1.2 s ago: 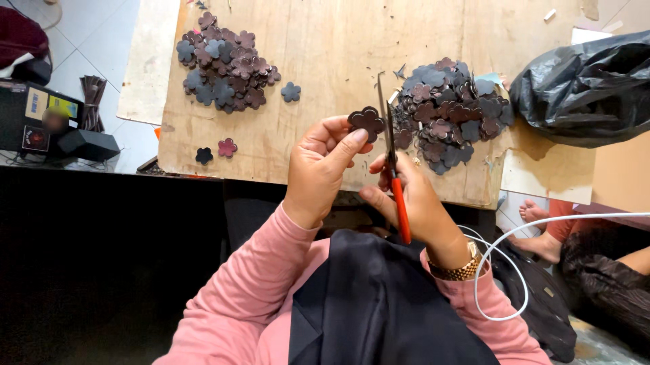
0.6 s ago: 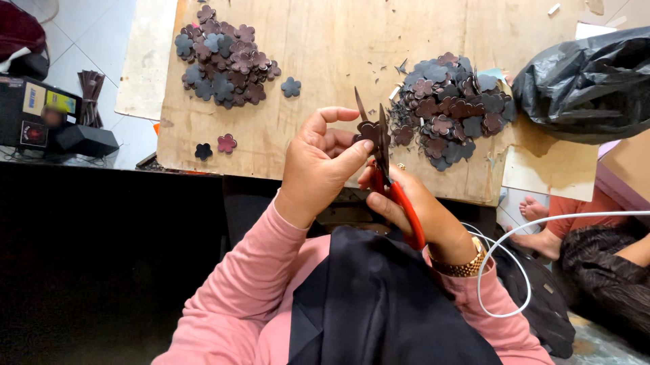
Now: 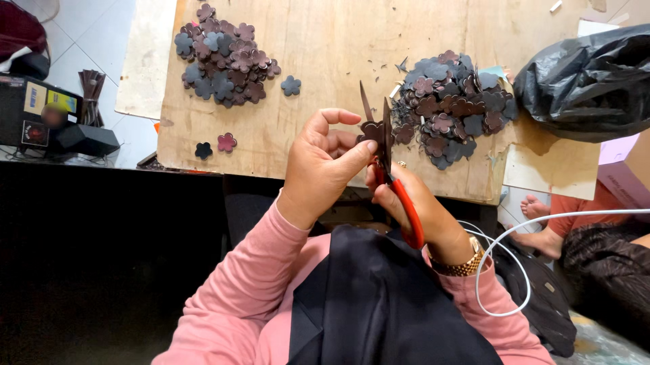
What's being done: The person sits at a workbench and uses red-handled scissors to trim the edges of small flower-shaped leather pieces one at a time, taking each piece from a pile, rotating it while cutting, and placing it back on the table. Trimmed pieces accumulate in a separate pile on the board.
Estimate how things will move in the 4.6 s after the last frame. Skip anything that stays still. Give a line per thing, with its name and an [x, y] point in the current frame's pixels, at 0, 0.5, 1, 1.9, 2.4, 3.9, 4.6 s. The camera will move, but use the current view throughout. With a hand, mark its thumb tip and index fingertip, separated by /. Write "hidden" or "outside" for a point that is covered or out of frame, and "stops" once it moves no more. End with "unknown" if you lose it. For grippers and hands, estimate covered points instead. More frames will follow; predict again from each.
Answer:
red-handled scissors: [387, 171] [388, 172] [461, 138] [436, 156] [450, 140] [382, 169] [382, 169]
dark brown leather flower piece: [374, 135] [368, 122] [388, 142] [379, 141] [364, 127] stops
left hand: [369, 146]/[357, 117] [359, 133]/[353, 123] [380, 153]/[374, 145] [378, 145]/[373, 145] [360, 132]/[359, 121] [366, 138]/[358, 134] [359, 138]/[344, 98]
right hand: [376, 192]/[368, 180] [392, 196]/[366, 184] [400, 150]/[413, 144] [389, 156]/[409, 150] [410, 142]/[424, 135] [372, 186]/[359, 175] [377, 192]/[359, 166]

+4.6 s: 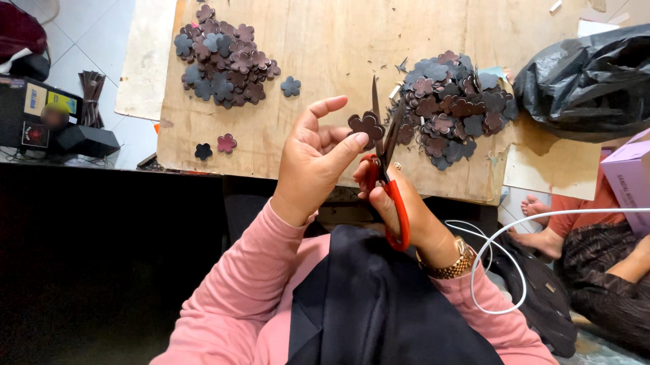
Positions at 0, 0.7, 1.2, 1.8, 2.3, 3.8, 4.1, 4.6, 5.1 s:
red-handled scissors: [382, 170] [379, 174] [377, 174] [384, 173] [384, 172] [372, 175] [374, 175] [384, 173] [431, 142]
dark brown leather flower piece: [367, 128] [367, 129] [364, 132] [372, 126] [374, 128] [359, 131] [363, 133] [356, 113] [388, 138]
left hand: [359, 139]/[345, 100] [364, 143]/[345, 102] [360, 145]/[342, 105] [367, 142]/[370, 140] [369, 148]/[374, 146] [349, 143]/[350, 145] [354, 145]/[356, 145] [347, 132]/[352, 124] [376, 153]/[376, 150]
right hand: [378, 193]/[359, 167] [374, 195]/[356, 181] [374, 196]/[364, 194] [384, 191]/[362, 190] [384, 191]/[365, 189] [373, 197]/[361, 200] [373, 194]/[362, 196] [372, 190]/[367, 193] [391, 151]/[383, 147]

